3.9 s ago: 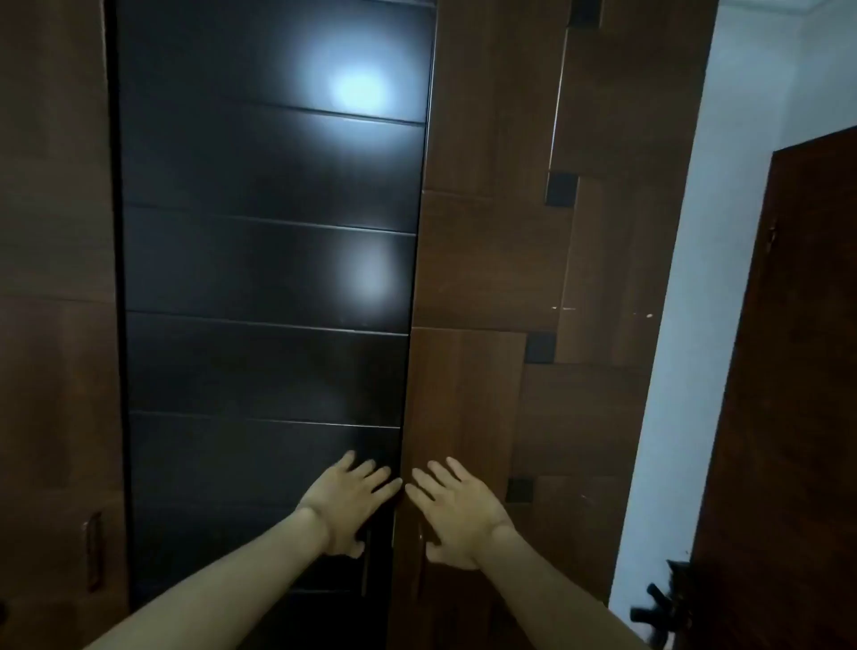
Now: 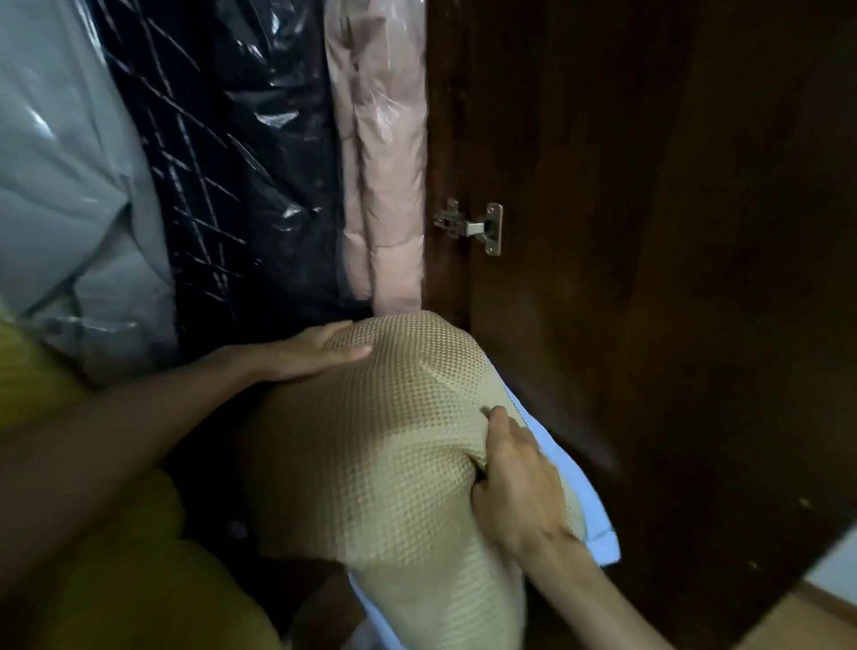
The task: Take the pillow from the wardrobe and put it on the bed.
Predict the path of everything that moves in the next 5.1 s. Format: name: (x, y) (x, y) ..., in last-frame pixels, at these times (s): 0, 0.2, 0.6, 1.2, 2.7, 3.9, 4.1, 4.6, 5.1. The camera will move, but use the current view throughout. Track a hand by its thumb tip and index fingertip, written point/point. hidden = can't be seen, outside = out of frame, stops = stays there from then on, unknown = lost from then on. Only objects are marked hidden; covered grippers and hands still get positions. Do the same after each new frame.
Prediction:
beige woven pillow with blue trim: (402, 456) (421, 484) (452, 530) outside hidden hidden hidden hidden hidden
left hand: (367, 351)/(352, 326) (384, 389)/(352, 341) (425, 425)/(373, 408) (848, 629)/(753, 531) unknown
right hand: (493, 481)/(483, 415) (530, 483)/(518, 434) (590, 537)/(584, 495) outside unknown

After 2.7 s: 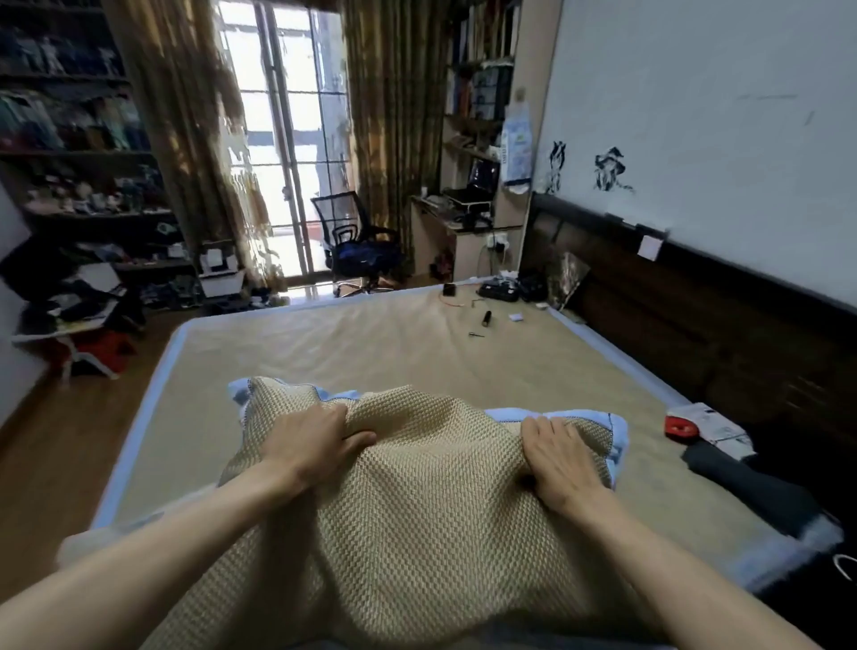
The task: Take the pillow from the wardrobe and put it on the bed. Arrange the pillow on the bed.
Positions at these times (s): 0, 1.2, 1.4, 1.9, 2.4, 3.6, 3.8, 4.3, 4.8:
beige woven pillow with blue trim: (422, 516) (566, 320) (570, 296) (611, 287) (596, 274) (592, 336) stops
left hand: (379, 435)/(343, 421) (550, 275)/(527, 273) (559, 254)/(537, 252) (591, 249)/(569, 249) (573, 242)/(555, 243) (584, 310)/(579, 309) (590, 316)/(587, 311) (604, 329)/(610, 320) (574, 315)/(575, 306)
right hand: (542, 449)/(529, 436) (641, 318)/(636, 305) (641, 302)/(638, 289) (666, 282)/(660, 272) (645, 264)/(637, 257) (615, 358)/(624, 349) (617, 356)/(625, 348) (599, 322)/(607, 318) (621, 345)/(640, 342)

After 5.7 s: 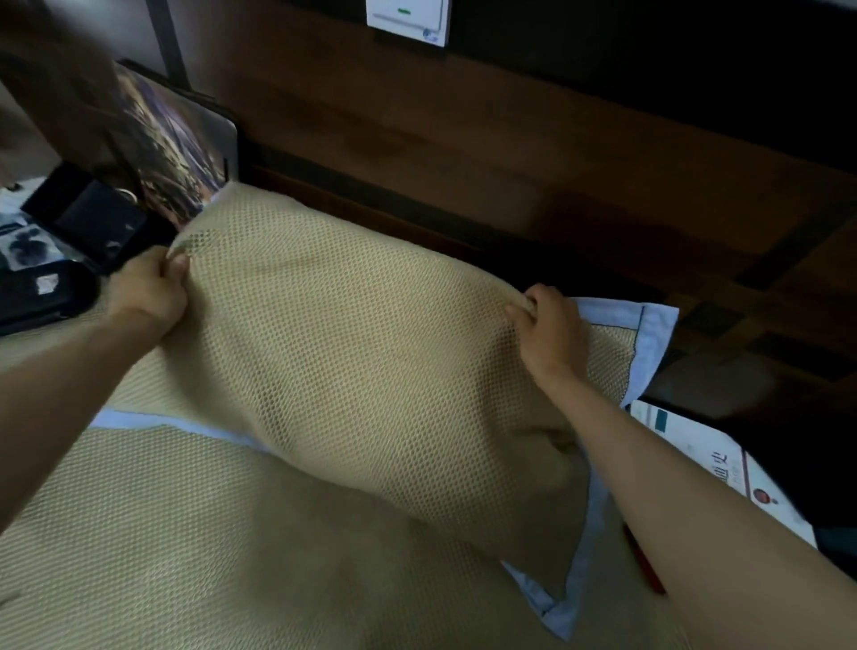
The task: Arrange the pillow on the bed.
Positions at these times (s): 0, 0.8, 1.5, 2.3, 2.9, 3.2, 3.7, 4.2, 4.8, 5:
beige woven pillow with blue trim: (375, 369) (393, 378) (384, 381) (392, 379) (386, 392) (388, 388) (365, 388) (362, 412) (376, 413) (376, 413)
left hand: (179, 260)/(176, 270) (348, 277)/(338, 250) (287, 360)/(285, 321) (403, 503)/(418, 497) (383, 538)/(389, 557) (331, 488)/(337, 481) (251, 470)/(276, 465) (244, 459)/(203, 463) (484, 610)/(485, 517) outside
right hand: (512, 302)/(520, 305) (500, 355)/(540, 327) (491, 451)/(525, 408) (453, 484)/(489, 431) (454, 485)/(489, 430) (441, 493)/(485, 433) (391, 478)/(438, 406) (463, 537)/(506, 473) outside/(578, 609) outside

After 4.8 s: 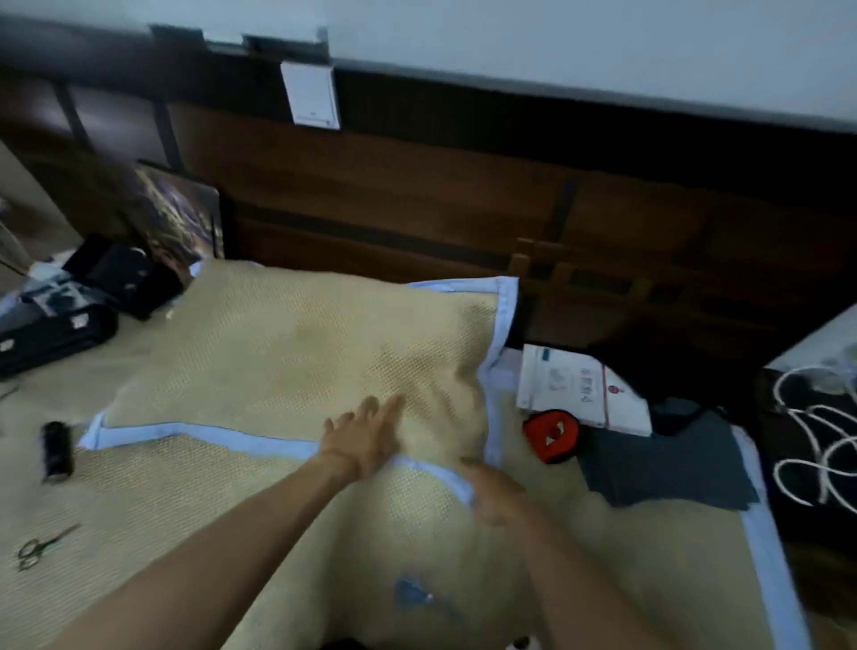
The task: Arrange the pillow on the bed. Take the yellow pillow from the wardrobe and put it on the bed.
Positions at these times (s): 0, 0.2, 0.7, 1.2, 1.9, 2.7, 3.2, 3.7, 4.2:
left hand: (397, 445)/(395, 395) (572, 474)/(573, 403) unknown
right hand: (469, 497)/(471, 458) (651, 516)/(640, 471) unknown

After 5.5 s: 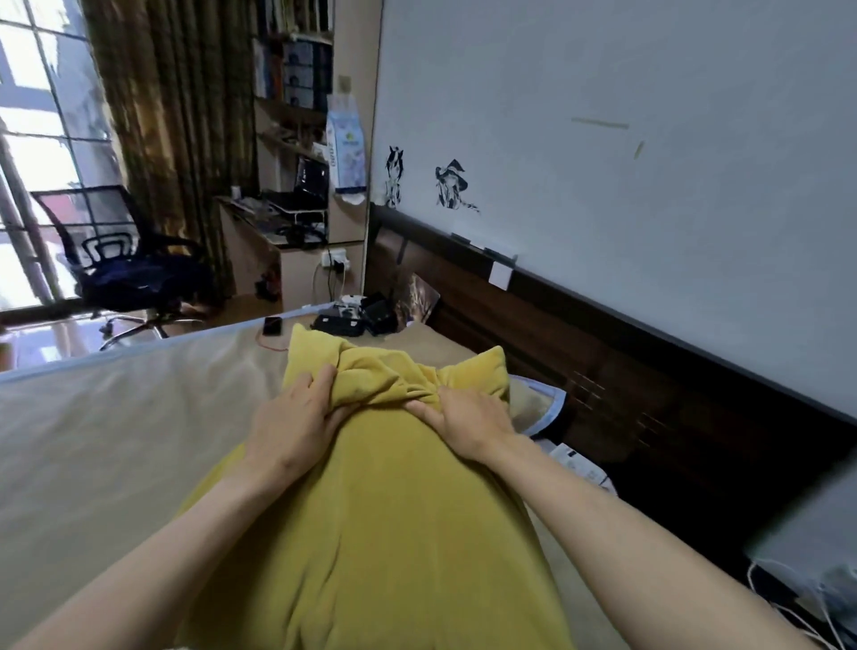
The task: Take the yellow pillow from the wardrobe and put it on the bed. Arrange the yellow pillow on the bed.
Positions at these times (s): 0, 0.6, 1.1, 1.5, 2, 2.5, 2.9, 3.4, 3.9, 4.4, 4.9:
yellow pillow: (382, 503) (411, 363) (505, 294) (506, 286) (490, 301) (493, 311) (498, 315) (501, 317) (494, 320) stops
left hand: (357, 400)/(335, 378) (398, 307)/(382, 300) (482, 270)/(480, 260) (484, 257)/(488, 255) (467, 299)/(469, 300) (475, 301)/(473, 300) (498, 301)/(506, 290) (500, 291)/(503, 274) (473, 384)/(476, 371) (490, 368)/(488, 373) (490, 373)/(488, 374)
right hand: (407, 401)/(441, 414) (426, 311)/(435, 316) (511, 277)/(520, 277) (517, 261)/(517, 264) (501, 310)/(497, 314) (510, 313)/(509, 313) (507, 304)/(518, 292) (535, 309)/(557, 298) (501, 361)/(517, 340) (512, 330)/(528, 311) (515, 330)/(526, 314)

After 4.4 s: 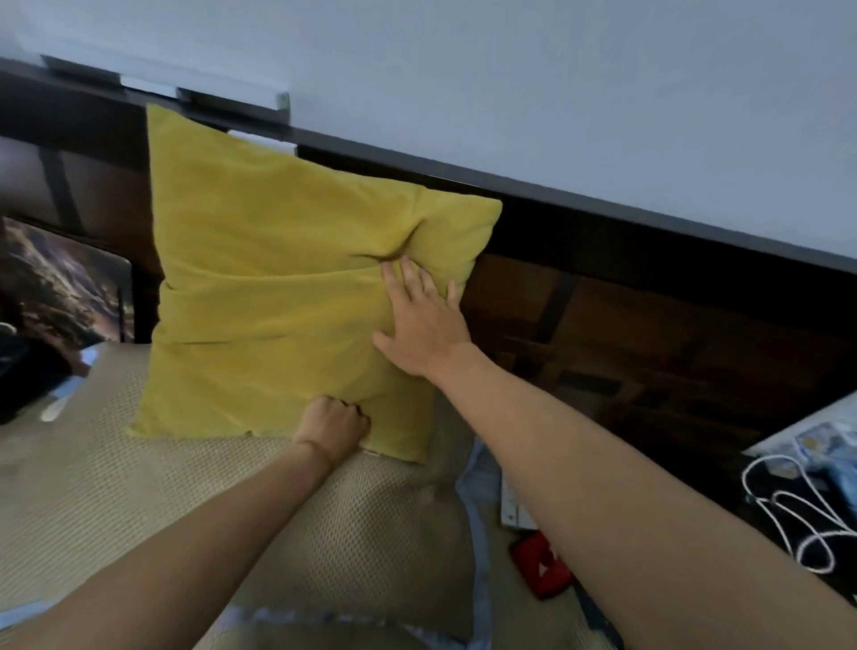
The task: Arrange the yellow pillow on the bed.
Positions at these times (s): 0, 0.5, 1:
yellow pillow: (301, 295) (298, 318) (303, 319)
left hand: (352, 422)/(349, 427) (365, 455)/(359, 448) (370, 471)/(360, 435)
right hand: (372, 328)/(390, 260) (380, 326)/(385, 266) (396, 326)/(395, 286)

